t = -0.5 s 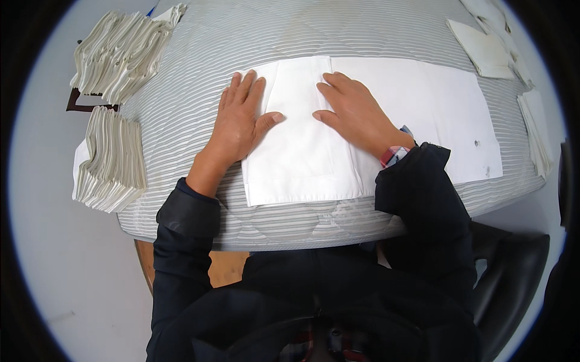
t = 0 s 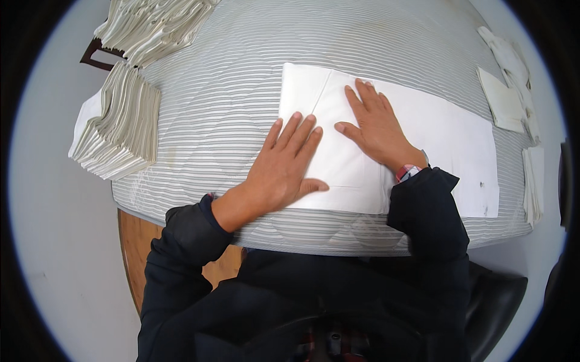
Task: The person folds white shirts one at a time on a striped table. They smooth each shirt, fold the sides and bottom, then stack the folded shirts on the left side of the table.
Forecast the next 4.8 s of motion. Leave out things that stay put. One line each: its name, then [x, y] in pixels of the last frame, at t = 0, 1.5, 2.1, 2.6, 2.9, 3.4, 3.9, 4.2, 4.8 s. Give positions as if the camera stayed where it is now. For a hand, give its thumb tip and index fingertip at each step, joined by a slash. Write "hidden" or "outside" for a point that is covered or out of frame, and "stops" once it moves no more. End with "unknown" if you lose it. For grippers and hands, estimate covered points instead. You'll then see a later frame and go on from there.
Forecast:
white shirt: [390, 145] [309, 144] [333, 146] [333, 146] [333, 146] [333, 146] [333, 146] [333, 146] [331, 141]
left hand: [327, 189]/[316, 130] [222, 202]/[211, 195] [260, 109]/[246, 78] [261, 108]/[245, 78] [267, 132]/[248, 95] [258, 184]/[240, 144] [256, 188]/[239, 146] [262, 187]/[239, 147] [237, 86]/[233, 77]
right hand: [338, 124]/[350, 89] [221, 80]/[227, 78] [279, 121]/[284, 87] [282, 105]/[301, 74] [283, 100]/[300, 69] [282, 99]/[296, 68] [252, 176]/[255, 129] [263, 160]/[273, 112] [283, 126]/[289, 96]

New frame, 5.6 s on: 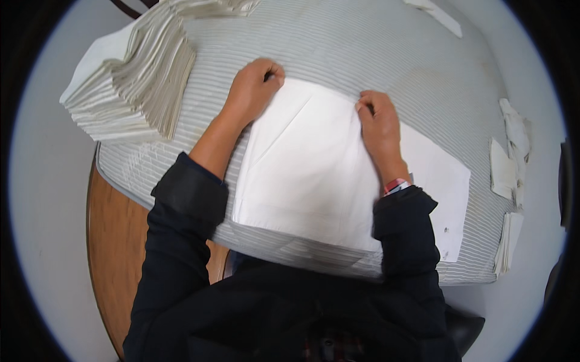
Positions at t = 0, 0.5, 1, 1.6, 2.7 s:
white shirt: [353, 176] [373, 172] [373, 174] [373, 174] [346, 160]
left hand: [280, 81]/[278, 79] [307, 148]/[317, 116] [313, 160]/[318, 116] [312, 154]/[315, 110] [354, 130]/[346, 103]
right hand: [361, 107]/[361, 106] [351, 104]/[353, 104] [312, 145]/[329, 109] [461, 218]/[463, 218] [361, 220]/[367, 213]

